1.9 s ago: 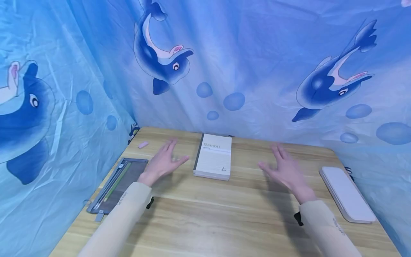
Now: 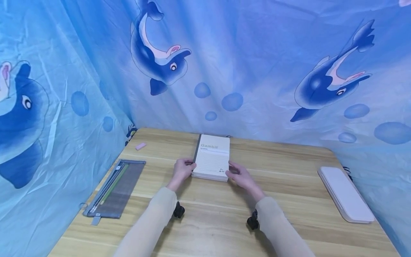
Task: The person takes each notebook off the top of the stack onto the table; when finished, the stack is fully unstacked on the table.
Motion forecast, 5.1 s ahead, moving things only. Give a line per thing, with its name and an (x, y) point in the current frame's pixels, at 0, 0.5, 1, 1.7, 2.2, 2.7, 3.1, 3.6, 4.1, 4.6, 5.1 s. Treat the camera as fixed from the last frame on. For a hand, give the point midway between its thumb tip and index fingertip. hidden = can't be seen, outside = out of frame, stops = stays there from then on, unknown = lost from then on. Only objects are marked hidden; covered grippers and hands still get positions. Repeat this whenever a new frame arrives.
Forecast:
cream notebook with dark spine: (212, 155) (209, 154) (195, 152) (175, 148) (175, 153) stops
left hand: (190, 164) (185, 164) (172, 162) (151, 159) (151, 162) (152, 163) (150, 163) (163, 156) (189, 163) (190, 167) (190, 167)

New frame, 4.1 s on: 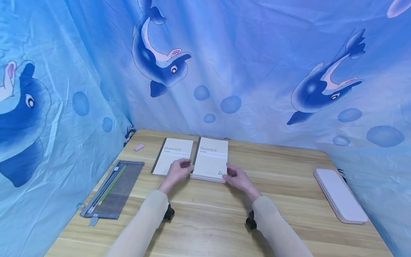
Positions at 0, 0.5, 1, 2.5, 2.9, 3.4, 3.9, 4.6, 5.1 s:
cream notebook with dark spine: (211, 158) (210, 157) (211, 157) (236, 157) (246, 160) (247, 165) stops
right hand: (221, 171) (221, 170) (221, 170) (247, 169) (257, 172) (258, 176) (258, 178) (259, 173) (235, 168)

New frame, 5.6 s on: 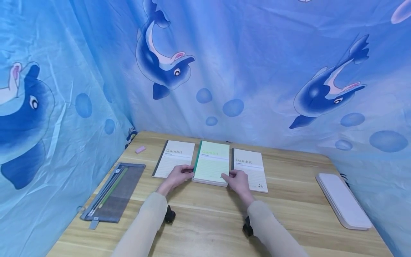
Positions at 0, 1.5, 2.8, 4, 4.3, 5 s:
light green notebook: (212, 161) (230, 162) (286, 168) (288, 174) stops
right hand: (222, 175) (244, 173) (304, 181) (308, 190) (308, 191) (282, 171)

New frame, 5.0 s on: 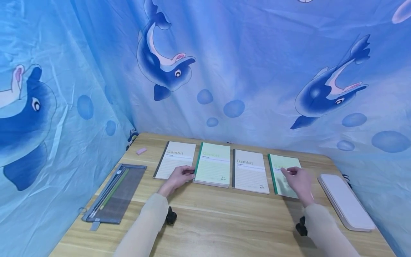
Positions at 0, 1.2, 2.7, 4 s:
light green notebook: (213, 163) (213, 163) (223, 165) (279, 192)
right hand: (284, 171) (222, 173) (236, 170) (296, 199)

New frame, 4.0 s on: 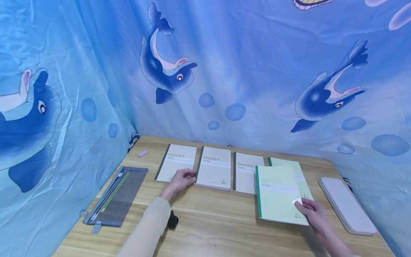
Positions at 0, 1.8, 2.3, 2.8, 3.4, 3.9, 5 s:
light green notebook: (280, 194) hidden hidden (307, 233) stops

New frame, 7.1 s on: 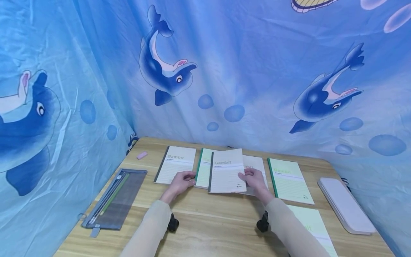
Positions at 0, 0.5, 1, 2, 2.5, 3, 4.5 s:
cream notebook with dark spine: (227, 171) (240, 174) (248, 181) (256, 215) (257, 228) (257, 231) (257, 232)
right hand: (238, 174) (252, 179) (261, 186) (271, 221) (273, 235) (272, 243) (274, 229)

